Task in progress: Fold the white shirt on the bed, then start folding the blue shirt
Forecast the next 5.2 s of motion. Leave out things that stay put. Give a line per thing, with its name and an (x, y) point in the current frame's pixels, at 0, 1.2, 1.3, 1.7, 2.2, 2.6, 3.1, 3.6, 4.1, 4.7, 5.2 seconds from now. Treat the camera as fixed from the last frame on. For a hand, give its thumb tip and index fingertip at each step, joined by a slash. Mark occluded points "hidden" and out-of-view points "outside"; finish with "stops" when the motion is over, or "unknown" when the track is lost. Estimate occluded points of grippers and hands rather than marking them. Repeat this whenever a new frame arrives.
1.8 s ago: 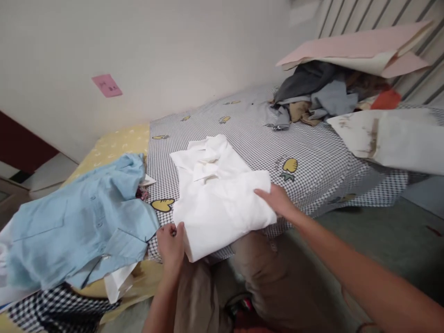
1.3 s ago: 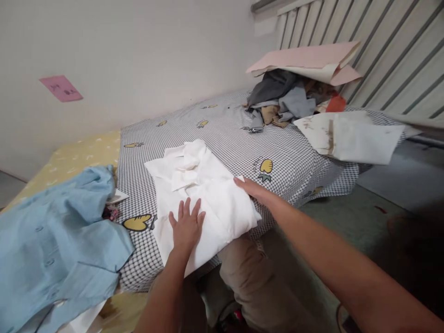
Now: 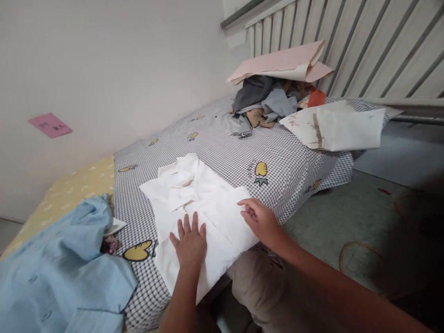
white collared shirt: (197, 218) (200, 222) (200, 221) (197, 222) (195, 220) (198, 217) (200, 217) (203, 223) (205, 221) (197, 231) (195, 239)
left hand: (201, 225)/(194, 214) (196, 232)/(199, 230) (196, 232)/(199, 230) (188, 231)/(189, 233) (198, 221)/(199, 218) (206, 217)/(201, 216) (200, 219)/(200, 215) (142, 302)/(161, 269) (178, 268)/(187, 244) (159, 299)/(166, 279) (140, 251)/(158, 240)
right hand: (244, 212)/(238, 204) (203, 221)/(197, 215) (204, 221)/(197, 208) (206, 217)/(204, 215) (206, 215)/(199, 217) (215, 222)/(206, 222) (215, 221)/(208, 211) (231, 222)/(219, 206) (259, 223)/(239, 221) (258, 223)/(248, 225) (212, 195)/(220, 198)

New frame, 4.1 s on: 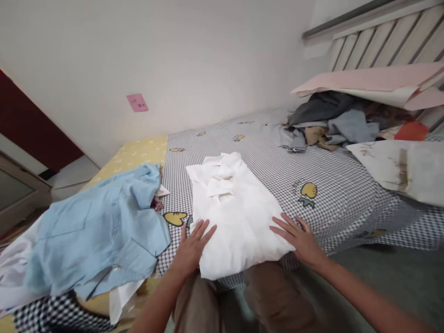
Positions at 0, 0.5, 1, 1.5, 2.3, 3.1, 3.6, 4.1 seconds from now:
white collared shirt: (236, 215) (234, 218) (235, 223) (226, 209) (228, 213) (228, 214) (231, 213) (228, 212)
left hand: (203, 243)/(215, 227) (190, 257)/(196, 245) (190, 212)/(199, 211) (184, 194)/(205, 202) (179, 225)/(163, 215) (200, 206)/(195, 197) (200, 212)/(196, 203) (180, 268)/(185, 256)
right hand: (292, 239)/(270, 229) (302, 235)/(287, 234) (264, 190)/(267, 197) (234, 180)/(230, 167) (223, 199)/(220, 190) (244, 195)/(242, 185) (256, 194)/(254, 186) (239, 237)/(227, 216)

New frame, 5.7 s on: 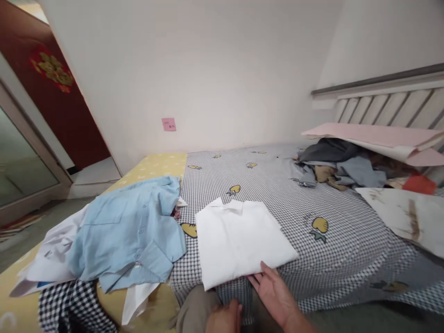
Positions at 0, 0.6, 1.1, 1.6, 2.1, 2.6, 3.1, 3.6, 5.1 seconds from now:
right hand: (261, 262)/(257, 250) (284, 214)/(273, 219) (280, 221)/(280, 208) (255, 225)/(253, 217) unknown

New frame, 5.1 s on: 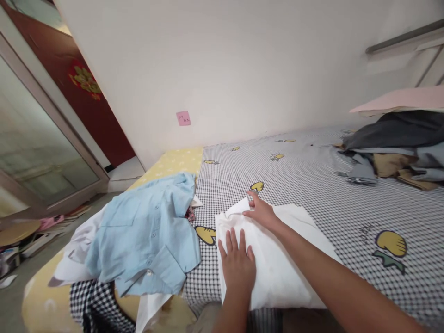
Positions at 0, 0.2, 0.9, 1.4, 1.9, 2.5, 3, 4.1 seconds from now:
left hand: (247, 246)/(242, 229) (249, 246)/(242, 229) (245, 247)/(242, 232) (216, 228)/(219, 220) (220, 223)/(228, 217) (222, 215)/(223, 220) (221, 219)/(224, 220) (242, 241)/(245, 235)
right hand: (245, 210)/(245, 198) (249, 215)/(251, 219) (278, 226)/(272, 216) stops

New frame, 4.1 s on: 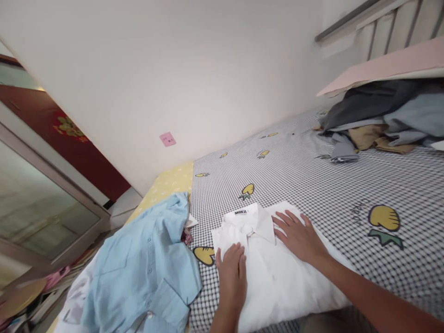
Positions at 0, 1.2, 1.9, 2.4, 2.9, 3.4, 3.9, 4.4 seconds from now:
left hand: (241, 254)/(244, 246) (230, 229)/(231, 223) (244, 246)/(248, 252) (246, 246)/(243, 233) unknown
right hand: (278, 227)/(271, 217) (279, 226)/(270, 217) (282, 225)/(271, 216) (282, 226)/(271, 216) (277, 223)/(273, 213) (280, 222)/(274, 207) (266, 233)/(260, 220) (365, 260)/(357, 252)

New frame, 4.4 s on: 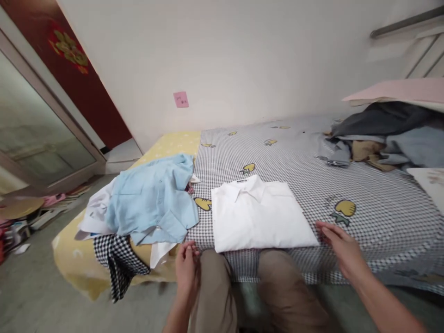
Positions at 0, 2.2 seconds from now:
left hand: (192, 241)/(194, 241) (221, 219)/(221, 231)
right hand: (319, 225)/(316, 222) (297, 212)/(292, 216)

